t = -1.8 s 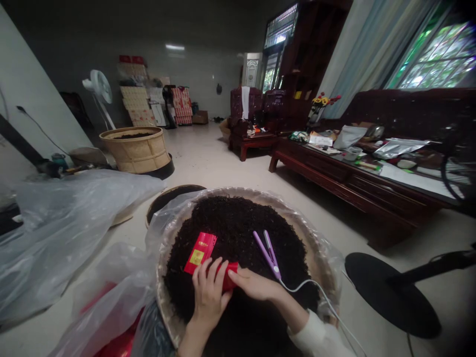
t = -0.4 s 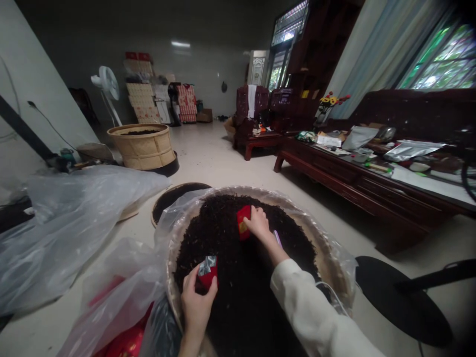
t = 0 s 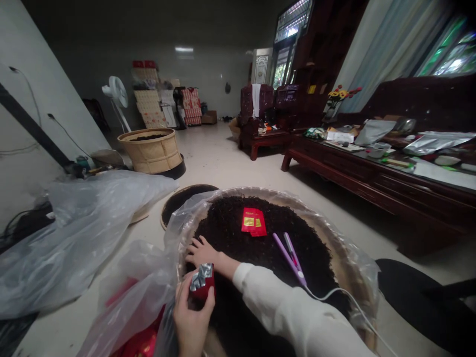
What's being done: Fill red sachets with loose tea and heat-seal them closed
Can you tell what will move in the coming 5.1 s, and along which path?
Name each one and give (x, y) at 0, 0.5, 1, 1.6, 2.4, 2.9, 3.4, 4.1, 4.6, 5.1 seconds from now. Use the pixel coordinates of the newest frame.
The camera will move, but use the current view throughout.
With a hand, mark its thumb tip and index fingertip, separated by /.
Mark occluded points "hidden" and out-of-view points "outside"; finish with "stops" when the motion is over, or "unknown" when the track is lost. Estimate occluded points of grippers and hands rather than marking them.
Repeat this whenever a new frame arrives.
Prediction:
red foil sachet: (202, 283) (199, 282) (216, 271) (231, 271) (241, 262) (238, 261) (241, 265) (239, 265) stops
left hand: (208, 285)/(196, 274) (206, 284)/(192, 275) (225, 275)/(210, 263) (238, 271)/(227, 258) (245, 263)/(238, 248) (244, 262)/(234, 248) (247, 265)/(237, 250) (245, 266)/(233, 248) (242, 265)/(234, 252) (244, 265)/(230, 250)
right hand: (191, 271)/(187, 262) (208, 278)/(207, 272) (265, 281)/(255, 261) (255, 285)/(249, 267) (256, 238)/(255, 232) (255, 258)/(247, 237) (251, 263)/(243, 249) (247, 263)/(242, 248) (250, 262)/(247, 252) (251, 267)/(247, 256)

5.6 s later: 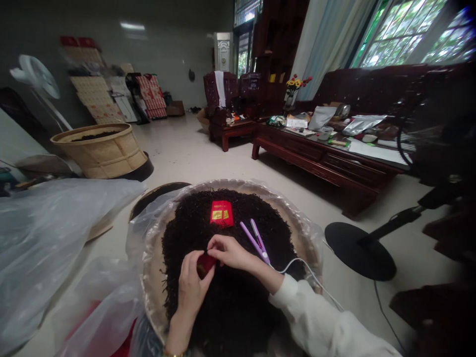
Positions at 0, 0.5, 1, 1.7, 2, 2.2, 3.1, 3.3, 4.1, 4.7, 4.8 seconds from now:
red foil sachet: (205, 265) (199, 269) (207, 275) (209, 272) (210, 273) (208, 273) (203, 269) (204, 279) (214, 271) (214, 279) (212, 277)
left hand: (209, 262)/(202, 251) (199, 278)/(204, 273) (203, 273)/(208, 275) (205, 268)/(210, 264) (202, 271)/(209, 259) (203, 268)/(206, 271) (198, 261)/(203, 260) (202, 259)/(206, 260) (222, 279)/(218, 257) (203, 267)/(218, 266) (204, 267)/(217, 267)
right hand: (208, 254)/(207, 253) (215, 265)/(208, 271) (217, 257)/(203, 241) (223, 247)/(220, 242) (210, 256)/(209, 251) (210, 263)/(204, 255) (205, 264)/(204, 256) (204, 270)/(207, 260) (215, 265)/(221, 265) (213, 272)/(214, 271) (213, 279)/(213, 276)

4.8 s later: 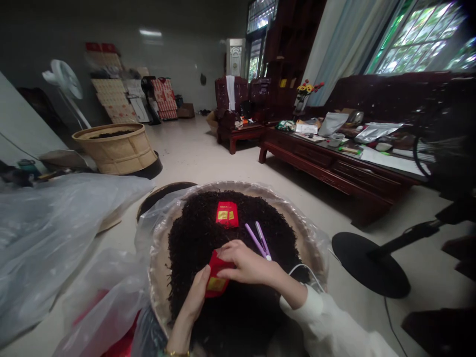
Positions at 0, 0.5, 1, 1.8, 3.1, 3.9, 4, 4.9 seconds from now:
red foil sachet: (217, 275) (193, 285) (192, 281) (213, 257) (210, 274) (216, 282) (217, 283) (224, 284)
left hand: (209, 264)/(222, 265) (179, 279)/(191, 272) (196, 291)/(192, 265) (222, 260)/(210, 246) unknown
right hand: (218, 276)/(218, 273) (199, 265)/(189, 257) (202, 264)/(201, 262) (221, 250)/(212, 242) (218, 276)/(216, 269) (224, 269)/(221, 266) (227, 267)/(226, 265) (224, 261)/(229, 262)

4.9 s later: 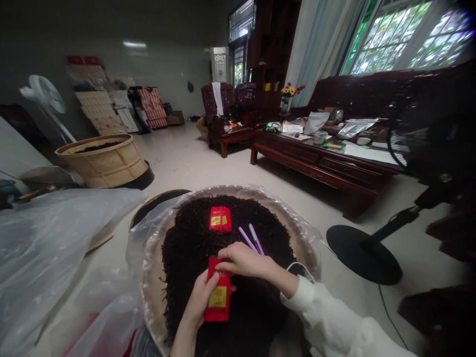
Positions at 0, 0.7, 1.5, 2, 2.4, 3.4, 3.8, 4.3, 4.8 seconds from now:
purple heat sealer: (252, 240) (252, 240) (252, 240) (248, 239) (244, 236) (226, 266) (224, 266) (220, 268) (220, 267)
left hand: (220, 271)/(225, 270) (222, 269)/(224, 267) (236, 282)/(230, 275) (225, 277)/(222, 268) (223, 275)/(221, 267) (218, 267)/(218, 257) (218, 265)/(219, 260) stops
right hand: (217, 269)/(222, 269) (218, 263)/(221, 264) (210, 266)/(227, 262) (247, 246)/(250, 227) (246, 246)/(243, 234) (236, 272)/(227, 264) (225, 270)/(223, 266) (224, 272)/(224, 271) (224, 272)/(224, 271)

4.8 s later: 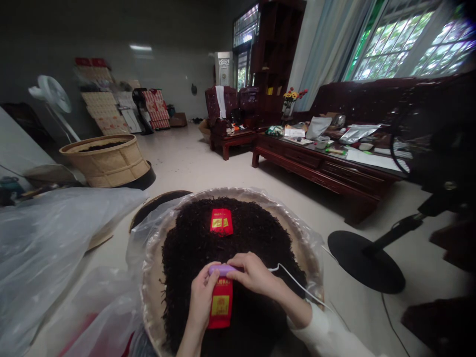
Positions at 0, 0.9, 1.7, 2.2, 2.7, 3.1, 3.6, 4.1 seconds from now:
red foil sachet: (220, 301) (218, 291) (224, 301) (225, 311) hidden hidden hidden hidden
purple heat sealer: (225, 270) (238, 246) (246, 253) stops
red foil sachet: hidden hidden hidden hidden (216, 221) (210, 217) (213, 258) (216, 265)
left hand: (220, 268)/(220, 265) (227, 275)/(223, 267) (221, 266)/(224, 276) (215, 276)/(211, 266) (142, 323)/(141, 315) (210, 259)/(207, 253) (207, 254)/(203, 267) (208, 259)/(211, 271)
right hand: (225, 275)/(225, 274) (238, 253)/(235, 247) (224, 274)/(223, 280) (220, 271)/(225, 273) (215, 224)/(220, 216) (214, 223)/(213, 220) (211, 245)/(198, 230) (213, 248)/(208, 243)

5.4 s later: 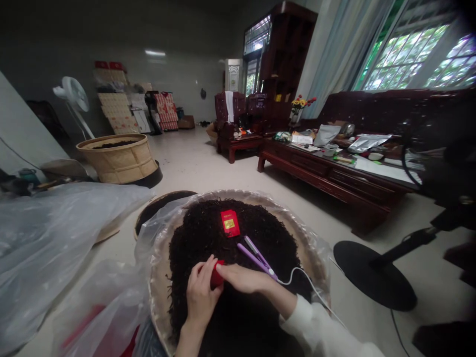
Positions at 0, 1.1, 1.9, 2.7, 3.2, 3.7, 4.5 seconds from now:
red foil sachet: (217, 275) (197, 264) (210, 251) (210, 256) (202, 260) (199, 259) (210, 253)
left hand: (213, 279)/(215, 259) (203, 265)/(194, 251) (216, 253)/(206, 240) (214, 259)/(205, 244) (208, 258)/(200, 247) (207, 257)/(196, 246) (214, 253)/(207, 240)
right hand: (216, 265)/(211, 286) (218, 237)/(218, 231) (226, 218)/(208, 225) (212, 255)/(209, 242) (209, 241)/(207, 224) (210, 273)/(207, 253) (219, 249)/(209, 242)

